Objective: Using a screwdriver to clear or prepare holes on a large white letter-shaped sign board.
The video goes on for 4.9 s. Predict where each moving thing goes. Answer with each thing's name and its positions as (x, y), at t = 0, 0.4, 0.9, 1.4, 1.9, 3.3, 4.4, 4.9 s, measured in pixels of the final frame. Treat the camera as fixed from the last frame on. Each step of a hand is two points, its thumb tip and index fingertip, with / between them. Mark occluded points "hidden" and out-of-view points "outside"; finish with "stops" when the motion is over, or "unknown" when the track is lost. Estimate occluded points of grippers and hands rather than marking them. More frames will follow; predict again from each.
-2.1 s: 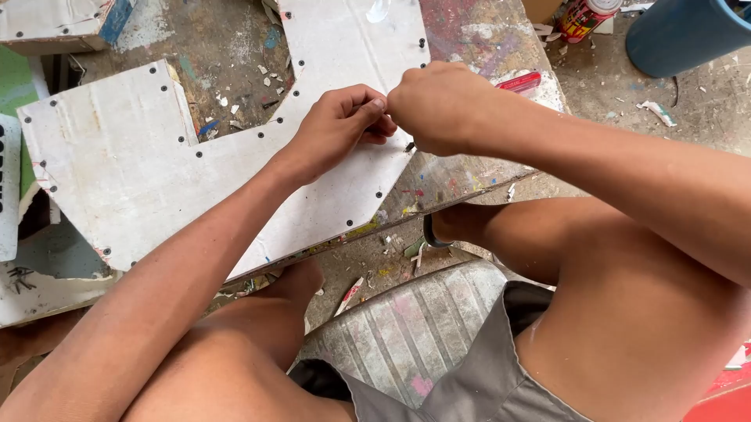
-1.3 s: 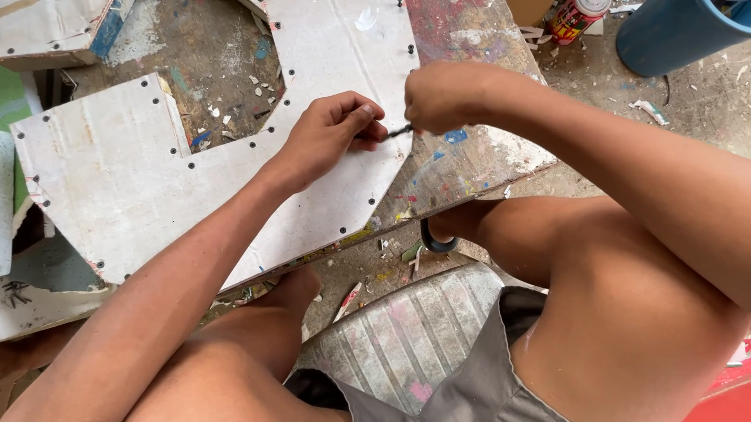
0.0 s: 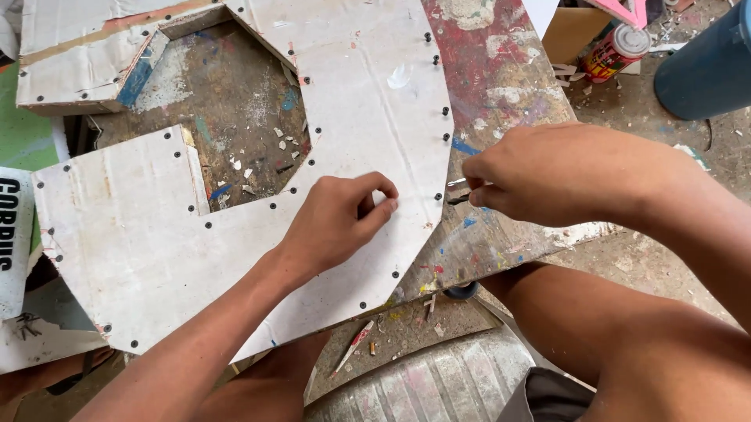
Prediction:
red-handled screwdriver: (459, 182) (459, 182) (459, 182) (459, 182) (459, 182) (541, 146) hidden (466, 174)
black drill bit: (460, 199) (429, 212) (447, 189) (447, 187) (466, 144) (491, 94) stops
left hand: (390, 205)/(391, 208) (286, 132)/(296, 136) (276, 160)/(279, 163) (423, 212)/(429, 216) (424, 225)/(426, 230) (420, 225)/(436, 226) (422, 225)/(433, 227) (417, 226)/(430, 228)
right hand: (481, 200)/(496, 198) (450, 207)/(462, 205) (461, 180)/(480, 182) (464, 178)/(484, 175) (503, 132)/(476, 146) (558, 141)/(563, 143) unknown

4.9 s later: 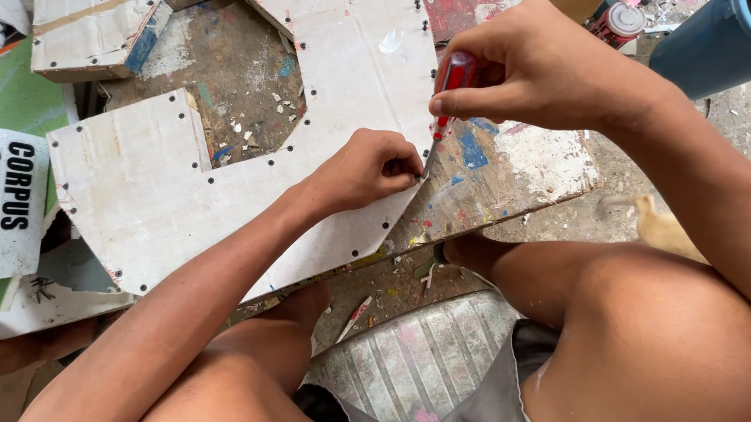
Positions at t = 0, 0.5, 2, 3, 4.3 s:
red-handled screwdriver: (446, 111) (446, 115) (428, 126) (446, 139) (436, 136)
left hand: (406, 178)/(419, 180) (402, 176)/(415, 180) (420, 179)/(431, 180) stops
right hand: (434, 108)/(456, 108) (442, 129)/(431, 95) (464, 117)/(435, 94) (435, 114)/(527, 111) (476, 137)/(456, 116)

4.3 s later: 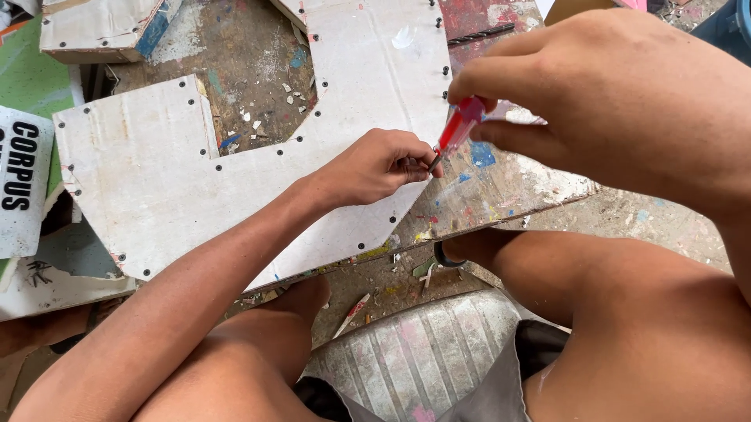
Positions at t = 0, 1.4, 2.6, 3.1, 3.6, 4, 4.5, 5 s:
red-handled screwdriver: (454, 131) (456, 129) (464, 129) (465, 140) (461, 124) (464, 136) (472, 140) (453, 138)
left hand: (430, 179)/(438, 180) (423, 173)/(441, 179) (431, 178)/(449, 170) (434, 175)/(447, 167) (435, 174)/(444, 171) (439, 181)/(447, 174) (430, 176)/(445, 174) (432, 174)/(440, 181)
right hand: (494, 134)/(475, 112) (487, 116)/(483, 99) (499, 121)/(498, 88) (467, 107)/(542, 121) (479, 112)/(482, 97) (460, 110)/(548, 115) (457, 116)/(539, 123) (452, 139)/(495, 126)

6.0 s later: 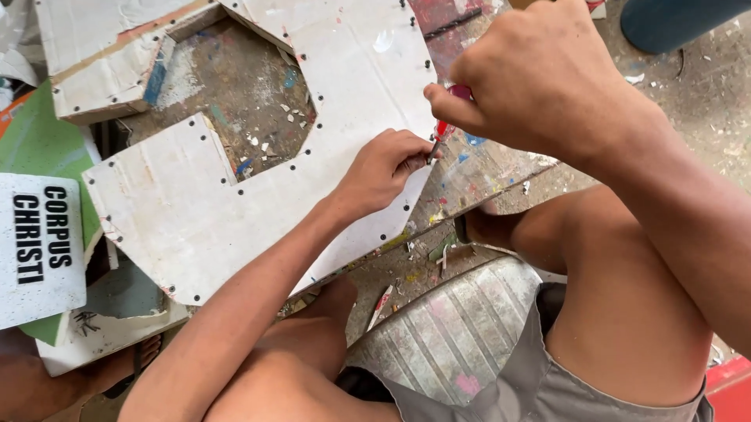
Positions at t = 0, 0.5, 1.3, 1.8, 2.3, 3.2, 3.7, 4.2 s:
red-handled screwdriver: (444, 123) (437, 118) (452, 117) (453, 113) (456, 112) (463, 122) (458, 119) (448, 128)
left hand: (426, 159)/(436, 161) (430, 156)/(438, 160) (430, 158)/(438, 160) (433, 158)/(439, 160) (433, 159)/(443, 159) (428, 160)/(434, 163) (433, 160)/(441, 161) (438, 163)/(421, 172)
right hand: (434, 85)/(492, 97) (448, 104)/(440, 88) (442, 124)/(477, 94) (430, 124)/(476, 99) (430, 110)/(490, 100) (438, 135)/(488, 119) (443, 123)/(493, 79) (464, 126)/(461, 110)

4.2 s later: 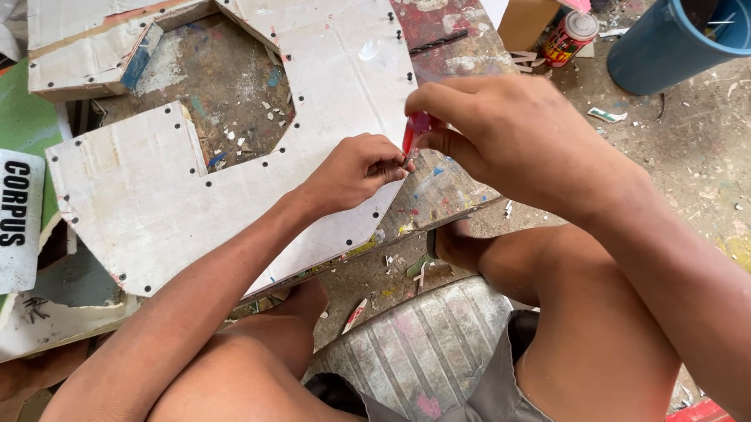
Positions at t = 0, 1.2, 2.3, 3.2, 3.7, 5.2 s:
red-handled screwdriver: (412, 134) hidden hidden hidden hidden (399, 122)
left hand: (410, 173)/(392, 181) (411, 171)/(405, 177) (399, 174)/(396, 176) (390, 158)/(389, 154) (392, 160)/(389, 155) (388, 175)/(394, 173)
right hand: (428, 133)/(425, 117) (430, 253)/(459, 233) (387, 291)/(396, 287) (361, 302)/(364, 306) (355, 300)/(354, 308) (389, 132)/(403, 125)

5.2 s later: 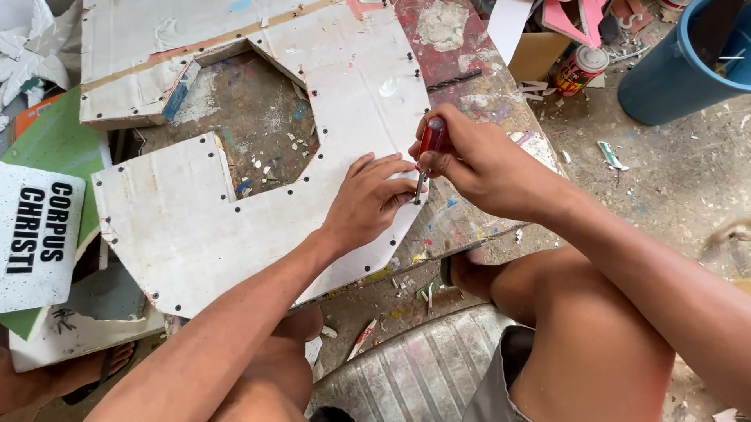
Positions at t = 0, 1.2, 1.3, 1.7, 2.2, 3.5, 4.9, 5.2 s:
red-handled screwdriver: (429, 148) (437, 153) (438, 155) (432, 154) (438, 155) (440, 174) (442, 160) (445, 167)
small black screw: (417, 202) hidden hidden hidden hidden hidden (439, 199) hidden
left hand: (412, 194)/(418, 193) (423, 205)/(415, 199) (423, 206)/(417, 198) (416, 202)/(411, 200) (417, 202)/(416, 197) (472, 189)/(459, 139) (449, 112)/(454, 142) (460, 121)/(432, 160)
right hand: (420, 156)/(433, 151) (421, 153)/(459, 131) (418, 150)/(466, 143) (429, 143)/(427, 130) (405, 157)/(462, 149) (425, 115)/(484, 143) (472, 103)/(491, 126) (456, 122)/(479, 135)

